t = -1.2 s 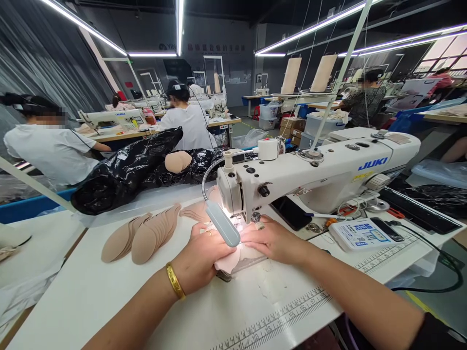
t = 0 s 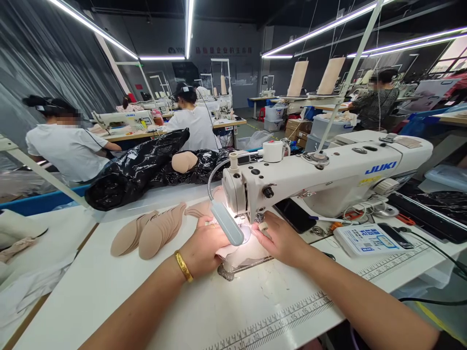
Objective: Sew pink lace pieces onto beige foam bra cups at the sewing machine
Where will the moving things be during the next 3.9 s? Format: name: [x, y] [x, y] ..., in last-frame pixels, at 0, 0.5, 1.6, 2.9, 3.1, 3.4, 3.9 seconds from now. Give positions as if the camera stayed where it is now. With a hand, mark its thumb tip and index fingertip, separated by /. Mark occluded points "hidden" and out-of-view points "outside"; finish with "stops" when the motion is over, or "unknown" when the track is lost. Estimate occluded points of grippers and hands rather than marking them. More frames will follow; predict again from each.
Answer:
beige foam bra cup with pink lace: [238, 249] [239, 249] [227, 235] [212, 218] [205, 217] [177, 211] [205, 238]
left hand: [216, 254]/[231, 252] [217, 256]/[236, 253] [236, 265]/[236, 266] [218, 203]/[221, 201] unknown
right hand: [256, 229]/[262, 236] [257, 229]/[265, 235] [253, 250]/[252, 258] [253, 240]/[258, 247] [253, 239]/[256, 247] [254, 239]/[254, 247] [255, 240]/[252, 245]

